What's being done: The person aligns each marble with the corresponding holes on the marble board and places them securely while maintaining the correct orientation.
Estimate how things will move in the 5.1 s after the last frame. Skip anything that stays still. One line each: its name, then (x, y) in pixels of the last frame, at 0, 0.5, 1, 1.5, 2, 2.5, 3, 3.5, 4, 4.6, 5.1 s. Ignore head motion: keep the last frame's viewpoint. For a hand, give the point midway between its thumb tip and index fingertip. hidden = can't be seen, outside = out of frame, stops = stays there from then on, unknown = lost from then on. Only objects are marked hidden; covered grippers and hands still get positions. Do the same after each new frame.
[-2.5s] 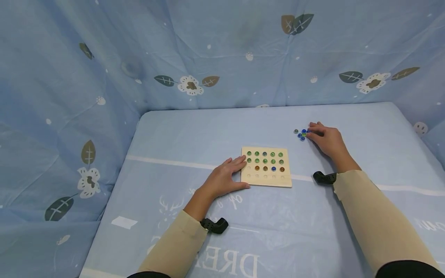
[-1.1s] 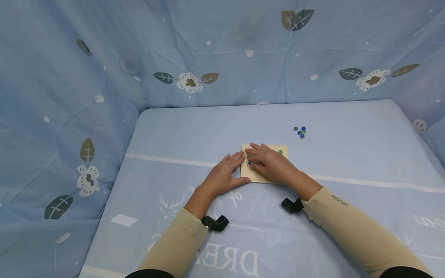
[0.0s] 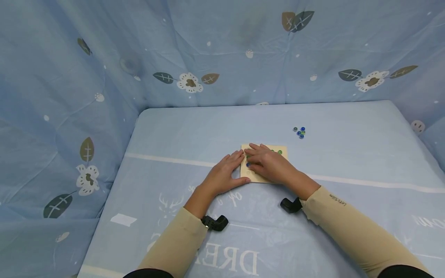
green glass marble: (302, 132) (302, 132) (302, 132) (302, 132) (302, 132) (303, 132) (305, 132) (307, 135) (307, 137) (291, 160) (283, 171)
right hand: (245, 164) (266, 140) (300, 128) (301, 132) (302, 132) (302, 131) (303, 132) (305, 136) (304, 137) (286, 160) (279, 174)

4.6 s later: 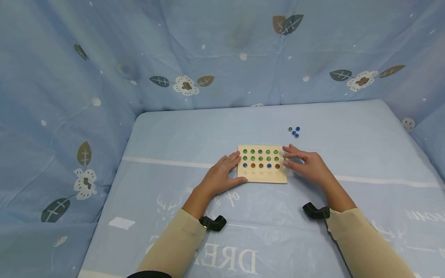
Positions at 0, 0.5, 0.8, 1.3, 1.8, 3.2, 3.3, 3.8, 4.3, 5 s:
green glass marble: (286, 159) (279, 170) (278, 172) stops
right hand: (281, 159) (274, 173) (274, 175) (274, 175) (286, 149) (294, 136) stops

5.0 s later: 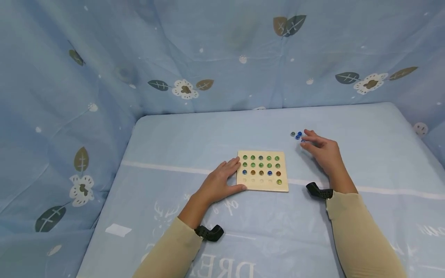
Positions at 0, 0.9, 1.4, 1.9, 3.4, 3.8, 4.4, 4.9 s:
blue glass marble: (302, 140) (271, 179) stops
right hand: (299, 140) (268, 183) (268, 183) (272, 161) (296, 136) (296, 139) (297, 135) (288, 141)

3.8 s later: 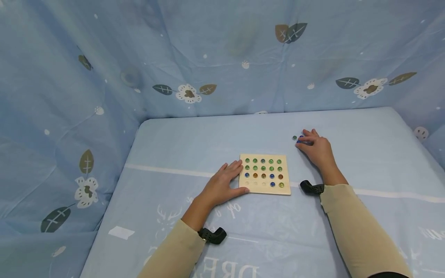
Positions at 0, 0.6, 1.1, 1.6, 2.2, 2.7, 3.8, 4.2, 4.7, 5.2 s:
blue glass marble: (299, 141) (299, 140) (292, 144) (269, 166) (264, 182) stops
right hand: (297, 142) (299, 139) (289, 144) (266, 169) (261, 184) (262, 181) (297, 136) (293, 137) stops

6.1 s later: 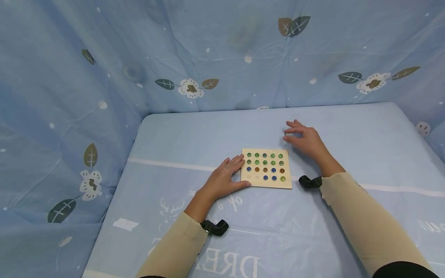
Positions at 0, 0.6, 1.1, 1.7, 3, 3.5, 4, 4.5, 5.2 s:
dark green glass marble: (285, 134) (278, 141) (270, 150) (259, 173) (256, 176) stops
right hand: (283, 135) (274, 139) (266, 152) (255, 175) (253, 179) (252, 179) (253, 179) (272, 154) (296, 138)

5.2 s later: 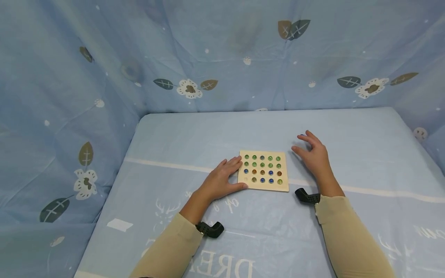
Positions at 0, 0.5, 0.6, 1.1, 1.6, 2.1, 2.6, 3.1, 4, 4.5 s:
deep blue glass marble: (301, 135) hidden hidden hidden hidden hidden hidden (277, 149) (247, 173) (246, 180)
right hand: (294, 141) (292, 139) (293, 138) (296, 137) (302, 139) (304, 140) (298, 143) (271, 150) (244, 173) (242, 181)

